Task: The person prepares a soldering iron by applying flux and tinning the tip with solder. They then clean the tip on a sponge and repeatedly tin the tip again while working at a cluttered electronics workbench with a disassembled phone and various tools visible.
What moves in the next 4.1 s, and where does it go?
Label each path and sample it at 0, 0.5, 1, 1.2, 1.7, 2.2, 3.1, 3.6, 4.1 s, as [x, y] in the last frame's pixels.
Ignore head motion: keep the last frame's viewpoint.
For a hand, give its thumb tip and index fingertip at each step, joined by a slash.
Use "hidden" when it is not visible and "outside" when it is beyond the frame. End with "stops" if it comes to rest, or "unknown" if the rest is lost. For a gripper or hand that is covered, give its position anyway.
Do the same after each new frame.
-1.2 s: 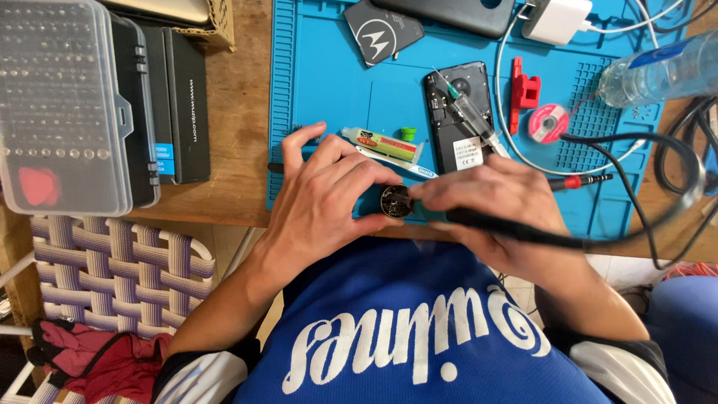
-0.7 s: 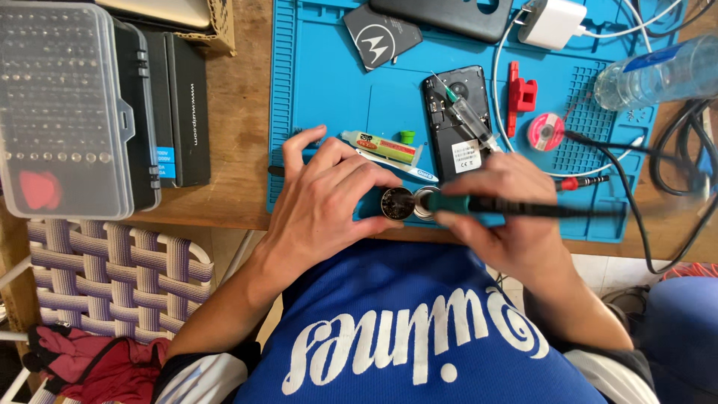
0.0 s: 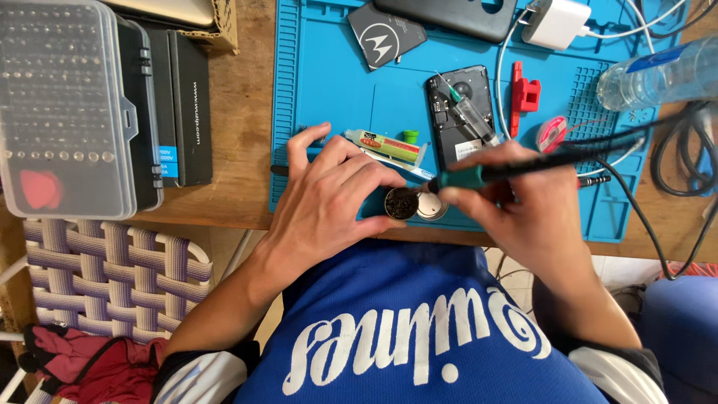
soldering iron with green grip: [469, 177] [467, 199] [566, 178] [621, 184] [594, 198] [564, 247] [493, 234] [488, 237] [488, 245]
green cleaning sponge: hidden hidden hidden hidden [331, 198] [321, 203] [412, 159] [397, 163] [349, 143]
left hand: [404, 219]/[394, 186] [398, 220]/[394, 185] [412, 216]/[396, 186] [415, 220]/[401, 170] [345, 225]/[326, 198] [319, 204]/[313, 202] [376, 175]/[376, 96] [380, 179]/[361, 95] [345, 153]/[297, 76]
right hand: [440, 201]/[457, 171] [438, 205]/[463, 192] [555, 185]/[548, 164] [621, 200]/[600, 167] [589, 216]/[583, 185] [538, 264]/[554, 226] [467, 245]/[502, 211] [461, 246]/[491, 213] [457, 252]/[487, 235]

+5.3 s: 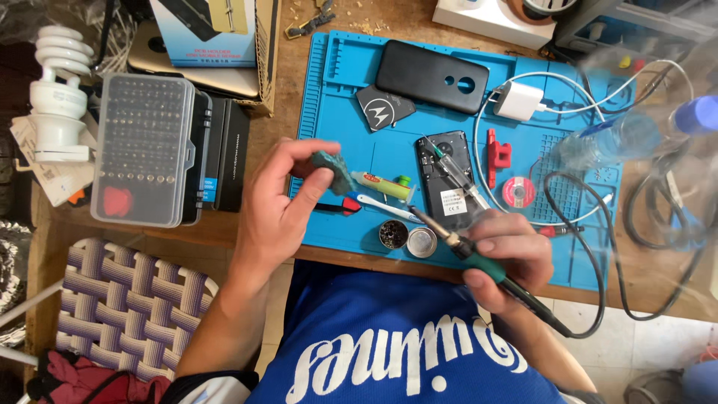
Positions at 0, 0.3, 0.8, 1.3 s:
soldering iron with green grip: [482, 265] [515, 270] [524, 272] [531, 274]
green cleaning sponge: [333, 172] [348, 185] [379, 174] [379, 174]
left hand: [334, 167]/[339, 143] [360, 153]/[339, 166] [385, 36]/outside [364, 2]/outside
right hand: [468, 277]/[485, 250] [504, 280]/[515, 251] [514, 274]/[522, 252] [519, 278]/[527, 252]

